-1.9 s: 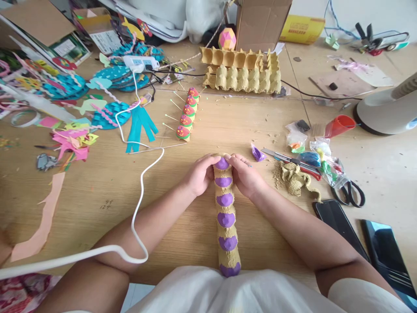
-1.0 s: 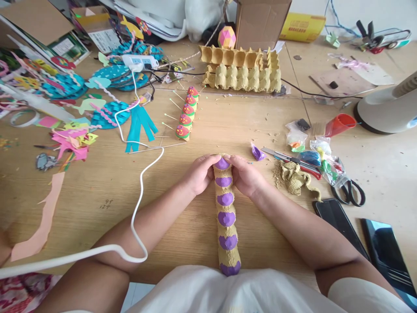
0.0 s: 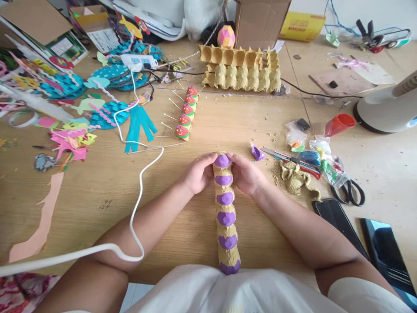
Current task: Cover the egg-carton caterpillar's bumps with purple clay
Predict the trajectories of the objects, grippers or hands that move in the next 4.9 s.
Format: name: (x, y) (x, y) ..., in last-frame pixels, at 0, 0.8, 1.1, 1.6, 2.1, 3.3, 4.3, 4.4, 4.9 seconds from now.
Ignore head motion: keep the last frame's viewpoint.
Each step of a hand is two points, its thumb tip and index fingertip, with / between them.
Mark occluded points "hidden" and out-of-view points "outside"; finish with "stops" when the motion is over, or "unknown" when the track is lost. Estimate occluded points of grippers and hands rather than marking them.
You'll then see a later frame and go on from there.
egg-carton strip with purple bumps: (226, 213) (223, 206) (225, 202) (225, 203) (225, 205) (222, 205) (222, 202) (221, 201) (214, 203)
thin blue sculpting tool: (233, 167) (239, 162) (243, 160) (247, 164) (246, 164) (245, 166) (252, 157) (248, 158) (244, 158)
left hand: (217, 153)/(223, 157) (213, 146)/(222, 151) (219, 153)/(222, 154) (221, 156)/(219, 153) (221, 156)/(220, 154) (217, 153)/(218, 159) (213, 149)/(219, 152) (212, 148)/(220, 149) (211, 146)/(219, 150)
right hand: (226, 153)/(223, 159) (222, 158)/(221, 159) (225, 153)/(224, 157) (222, 157)/(225, 160) (221, 157)/(225, 162) (218, 160)/(229, 165) (235, 149)/(241, 149) (231, 152)/(237, 152) (229, 156)/(233, 156)

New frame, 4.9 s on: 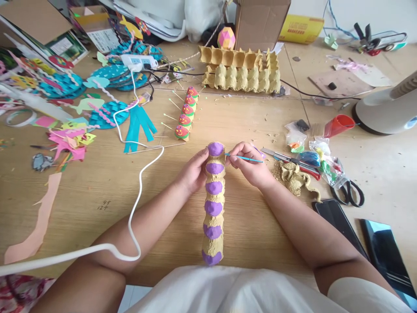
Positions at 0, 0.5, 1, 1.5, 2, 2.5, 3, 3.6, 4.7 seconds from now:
egg-carton strip with purple bumps: (214, 203) (212, 206) (213, 209) (214, 211) (217, 213) stops
thin blue sculpting tool: (244, 158) (242, 153) (241, 156) (241, 156) (245, 152) (247, 151) (253, 147) (246, 152) hidden
left hand: (211, 146)/(219, 151) (213, 148)/(219, 154) (216, 151)/(223, 153) (217, 153)/(223, 154) (221, 156)/(220, 163) (222, 157)/(220, 165) (221, 156)/(219, 163) (224, 158)/(224, 163) (225, 159)/(224, 164)
right hand: (229, 157)/(233, 157) (228, 155)/(233, 156) (225, 157)/(229, 157) (224, 159)/(230, 158) (230, 154)/(238, 155) (231, 154)/(240, 156) (239, 141)/(236, 146) (229, 155)/(238, 154) (230, 152)/(240, 155)

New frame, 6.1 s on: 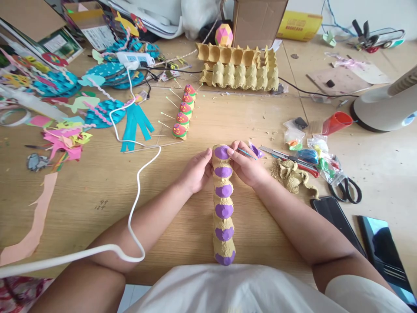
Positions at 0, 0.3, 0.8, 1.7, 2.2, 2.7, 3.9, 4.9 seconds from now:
egg-carton strip with purple bumps: (223, 205) (223, 204) (222, 211) (218, 215) (220, 201) (218, 203) (217, 202) (216, 209)
thin blue sculpting tool: (244, 153) (244, 153) (245, 156) (242, 159) (242, 158) (242, 164) (242, 164) (240, 170)
left hand: (214, 148)/(223, 152) (214, 150)/(219, 153) (215, 151)/(222, 153) (215, 150)/(221, 156) (213, 147)/(219, 149) (215, 148)/(220, 152) (220, 154)/(218, 151) (215, 148)/(216, 158)
right hand: (227, 149)/(235, 151) (229, 150)/(236, 151) (227, 151)/(236, 154) (222, 156)/(233, 157) (220, 155)/(235, 154) (216, 158)/(236, 159) (220, 160)/(236, 159) (216, 165)/(233, 163)

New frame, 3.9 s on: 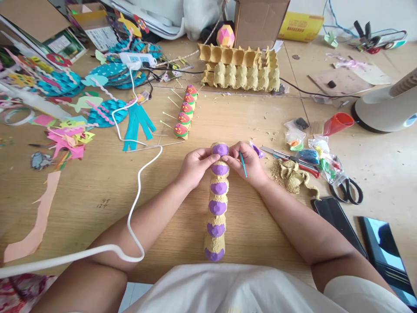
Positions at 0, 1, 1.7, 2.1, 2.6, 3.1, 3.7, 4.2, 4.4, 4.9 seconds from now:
egg-carton strip with purple bumps: (218, 202) (217, 208) (215, 210) (214, 213) (223, 202) (222, 204) (222, 207) (223, 212) stops
thin blue sculpting tool: (243, 164) (241, 170) (241, 172) (240, 174) (246, 162) (245, 166) (246, 154) stops
left hand: (222, 154)/(219, 151) (216, 148)/(217, 158) (212, 143)/(217, 157) (212, 143)/(215, 157) (217, 150)/(219, 153) (220, 153)/(218, 156) (215, 150)/(222, 152) (218, 150)/(224, 155) stops
right hand: (221, 159)/(237, 159) (217, 164)/(234, 163) (218, 165)/(233, 165) (216, 167)/(233, 167) (224, 158)/(238, 157) (222, 162)/(237, 159) (229, 149)/(237, 153) (229, 153)/(238, 153) (227, 154)/(236, 153) (226, 155)/(234, 154)

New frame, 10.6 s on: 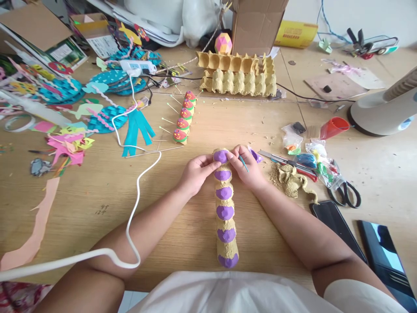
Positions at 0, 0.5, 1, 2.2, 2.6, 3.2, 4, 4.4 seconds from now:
thin blue sculpting tool: (244, 163) (243, 169) (242, 169) (252, 153) (258, 156) (243, 172) stops
small bag of purple clay: (256, 156) (256, 156) (256, 156) (251, 154) (247, 142) (225, 161) (223, 167) (222, 165)
left hand: (222, 162)/(220, 158) (220, 160)/(219, 159) (220, 160)/(219, 159) (208, 155)/(205, 147) (209, 157)/(208, 150) (220, 163)/(220, 160) (222, 165)/(221, 169) (221, 165)/(218, 170)
right hand: (224, 155)/(236, 160) (220, 163)/(238, 163) (220, 164)/(237, 163) (244, 150)/(250, 149) (247, 143)/(247, 145) (225, 166)/(222, 163) (221, 168)/(222, 167) (220, 168)/(223, 169)

